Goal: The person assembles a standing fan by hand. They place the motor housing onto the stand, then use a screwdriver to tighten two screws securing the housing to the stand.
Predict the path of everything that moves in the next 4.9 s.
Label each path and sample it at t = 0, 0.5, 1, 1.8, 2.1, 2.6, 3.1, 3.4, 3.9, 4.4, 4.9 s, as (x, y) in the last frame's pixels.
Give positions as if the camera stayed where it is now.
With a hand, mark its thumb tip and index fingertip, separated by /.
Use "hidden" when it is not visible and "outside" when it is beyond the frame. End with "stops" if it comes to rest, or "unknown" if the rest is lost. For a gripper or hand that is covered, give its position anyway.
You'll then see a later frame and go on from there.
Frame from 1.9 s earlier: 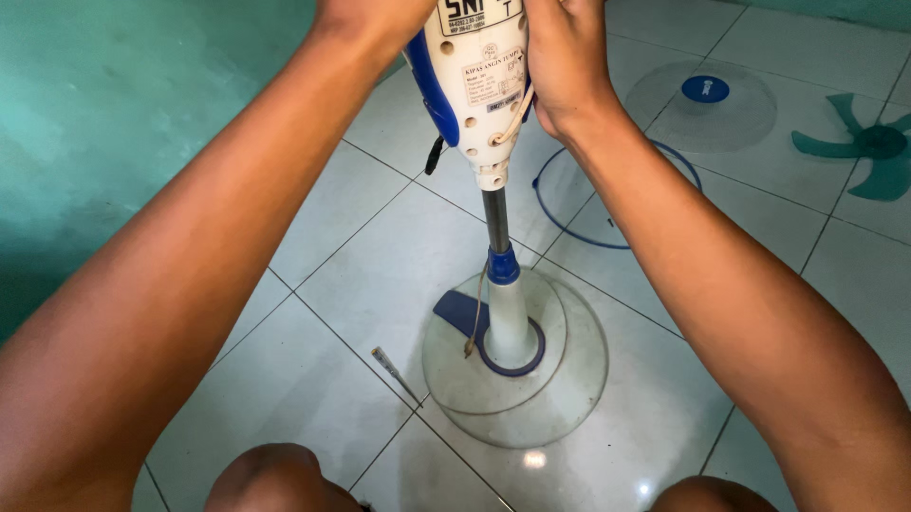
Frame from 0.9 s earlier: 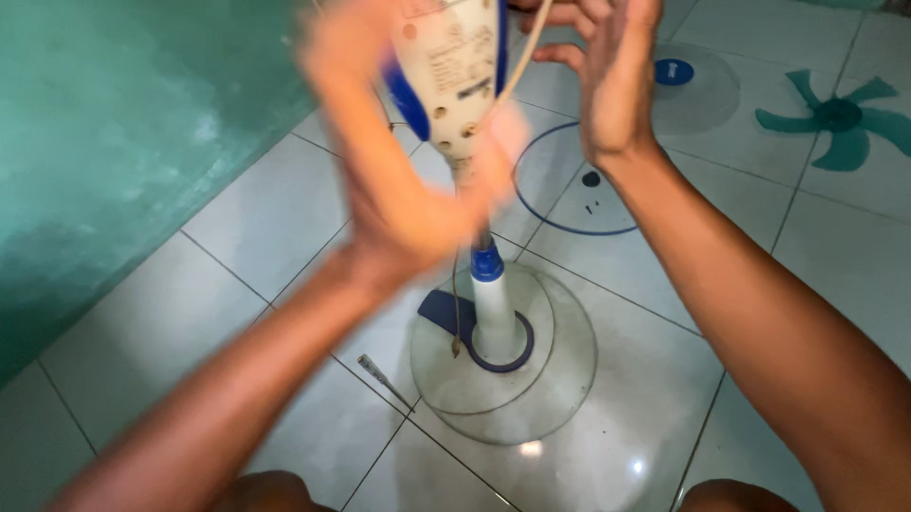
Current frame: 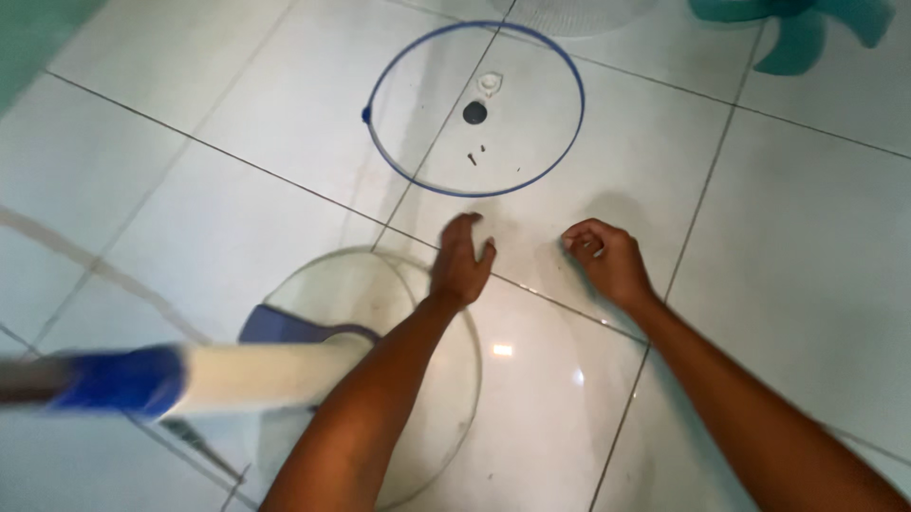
clear screwdriver with yellow cap: (204, 448) (204, 448) (204, 448) (204, 448) (204, 448) (204, 448) (204, 448) (204, 448) (186, 431) (169, 415) (114, 458)
longer metal screw: (471, 159) (471, 159) (473, 151) (477, 137) (533, 234) (552, 323) hidden hidden hidden hidden outside
left hand: (492, 244)/(477, 218) (477, 203)/(456, 177) (484, 200)/(457, 171) (487, 194)/(460, 165) (481, 194)/(459, 165) (489, 207)/(472, 180) (546, 353)/(549, 329) (410, 460)/(418, 430) outside outside outside
right hand: (575, 245)/(569, 241) (489, 169)/(494, 157) (458, 130)/(462, 126) (474, 125)/(476, 123) (529, 220)/(529, 213) (554, 318)/(557, 313) (551, 375)/(542, 364) (428, 431)/(427, 428) outside/(83, 505) (107, 432)/(137, 402) (39, 496)/(41, 484)

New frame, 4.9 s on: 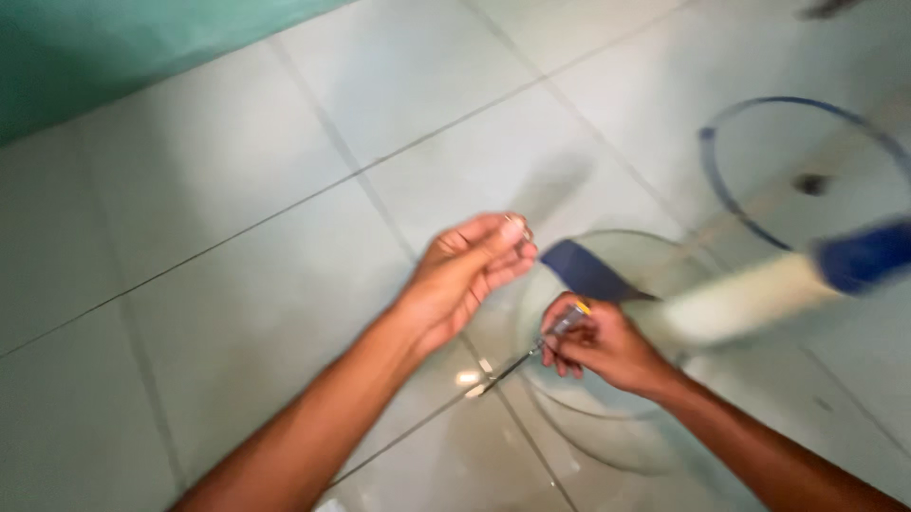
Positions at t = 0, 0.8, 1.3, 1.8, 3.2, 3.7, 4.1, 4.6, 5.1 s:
clear screwdriver with yellow cap: (538, 346) outside outside outside outside outside outside outside outside
longer metal screw: (527, 233) outside outside outside outside outside outside stops
left hand: (511, 230)/(526, 228) outside outside outside outside outside outside outside outside
right hand: (554, 348)/(550, 339) outside outside outside outside outside outside outside outside

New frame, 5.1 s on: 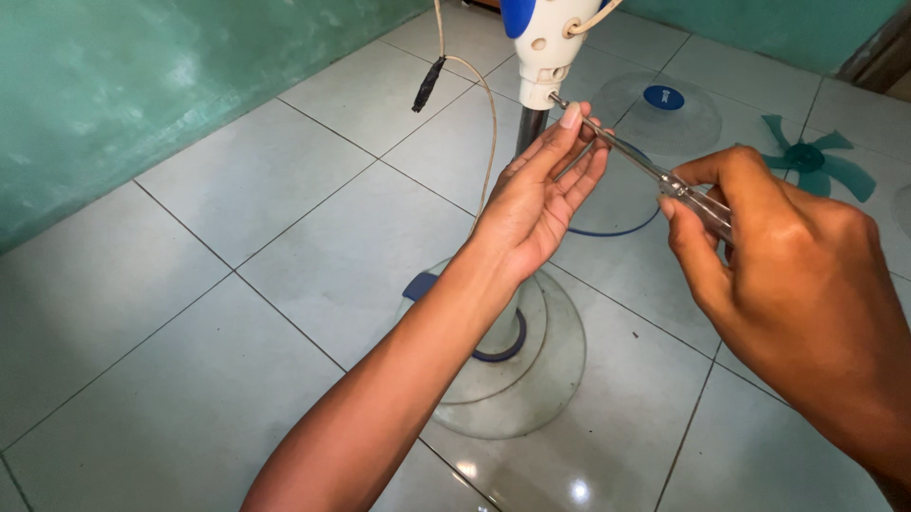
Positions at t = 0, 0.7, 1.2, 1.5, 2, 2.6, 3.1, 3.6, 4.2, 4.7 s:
clear screwdriver with yellow cap: (662, 179) (655, 171) (655, 181) (654, 181) (629, 205) (637, 197) (649, 196) (654, 207) (669, 204) (662, 208)
left hand: (571, 117)/(593, 113) (574, 125)/(599, 117) (575, 119)/(599, 117) (572, 116)/(601, 111) (565, 116)/(581, 130) (554, 116)/(578, 116) (569, 129)/(592, 126) (578, 138)/(603, 122) (581, 134)/(603, 119) (581, 129)/(602, 117)
right hand: (673, 211)/(691, 189) (677, 210)/(700, 192) (669, 211)/(684, 184) (668, 213)/(682, 194) (645, 266)/(627, 219) (641, 247)/(671, 200) (639, 244)/(698, 206) (641, 262)/(706, 235) (664, 266)/(725, 237) (659, 276)/(722, 233)

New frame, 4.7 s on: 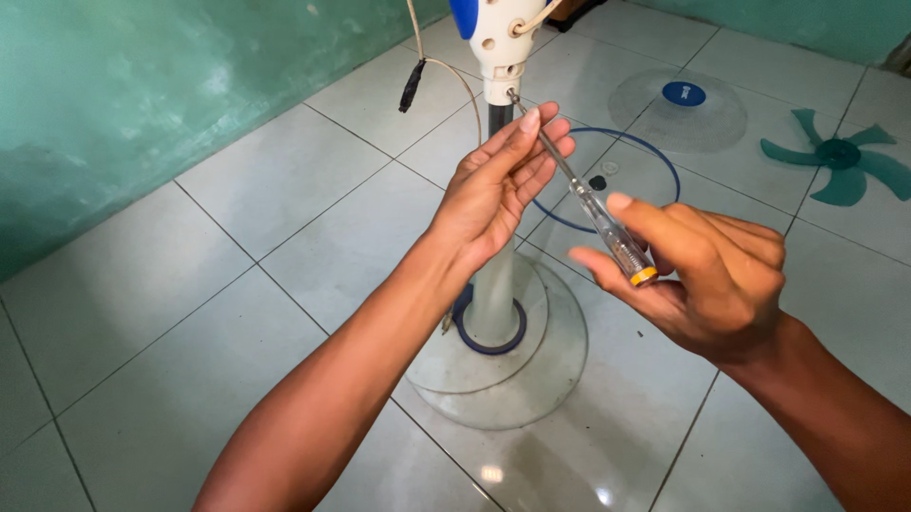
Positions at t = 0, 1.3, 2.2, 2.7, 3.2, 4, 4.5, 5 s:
right hand: (584, 257)/(633, 213) (591, 245)/(650, 220) (582, 243)/(622, 225) (587, 235)/(620, 223) (588, 223)/(620, 215) (585, 223)/(622, 215) (591, 222)/(635, 200) (584, 227)/(617, 212)

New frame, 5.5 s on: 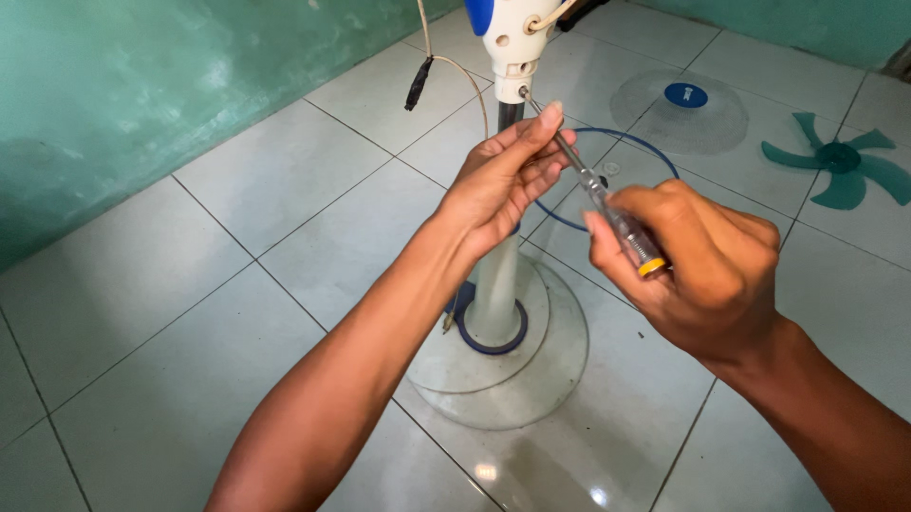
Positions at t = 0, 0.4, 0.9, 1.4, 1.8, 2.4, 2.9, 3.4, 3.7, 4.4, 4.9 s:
left hand: (550, 108)/(568, 117) (544, 100)/(568, 111) (531, 117)/(565, 114) (545, 121)/(563, 118) (538, 122)/(562, 114) (554, 106)/(567, 122) (553, 108)/(570, 124) (549, 111)/(574, 116) (552, 118)/(575, 118) (538, 123)/(571, 113) (550, 115)/(576, 114)
right hand: (587, 214)/(622, 203) (585, 216)/(615, 204) (585, 203)/(611, 197) (591, 209)/(616, 201) (585, 210)/(609, 198) (594, 212)/(617, 195) (599, 205)/(618, 192) (597, 202)/(618, 193) (598, 216)/(624, 197) (604, 200)/(634, 183) (606, 207)/(634, 188)

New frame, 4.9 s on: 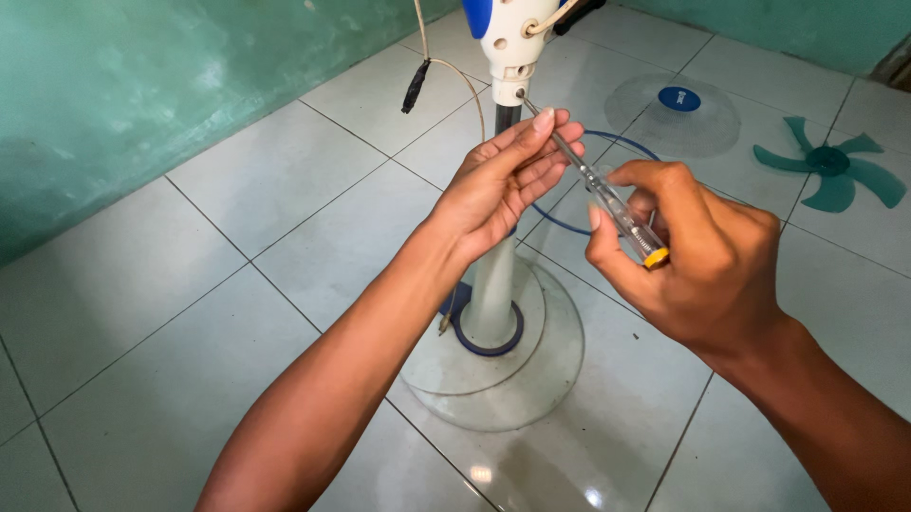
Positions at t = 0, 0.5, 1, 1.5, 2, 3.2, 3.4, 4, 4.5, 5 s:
clear screwdriver with yellow cap: (594, 181) (595, 170) (597, 169) (593, 175) (619, 175) (725, 360) (725, 361) (720, 309) (758, 136) (678, 170)
longer metal screw: (521, 94) (516, 92) (520, 93) (510, 78) (510, 78) (510, 78) (510, 78) (510, 78) (510, 78) hidden
shorter metal screw: (635, 336) (635, 336) (635, 336) (635, 336) (635, 336) (635, 336) (647, 343) (701, 299) (713, 131) (523, 56)
left hand: (543, 115)/(569, 114) (540, 113)/(564, 118) (537, 116)/(568, 115) (546, 115)/(567, 122) (582, 141)/(598, 123) (631, 357)/(636, 348) (637, 353)/(635, 351) (689, 314)/(685, 307) (689, 155)/(684, 134) (505, 88)/(520, 65)
right hand: (599, 206)/(626, 186) (599, 199)/(622, 176) (599, 194)/(621, 182) (606, 195)/(618, 185) (624, 210)/(629, 164) (715, 364)/(708, 368) (714, 365)/(708, 369) (694, 314)/(685, 320) (712, 148)/(686, 159) (666, 202)/(629, 151)

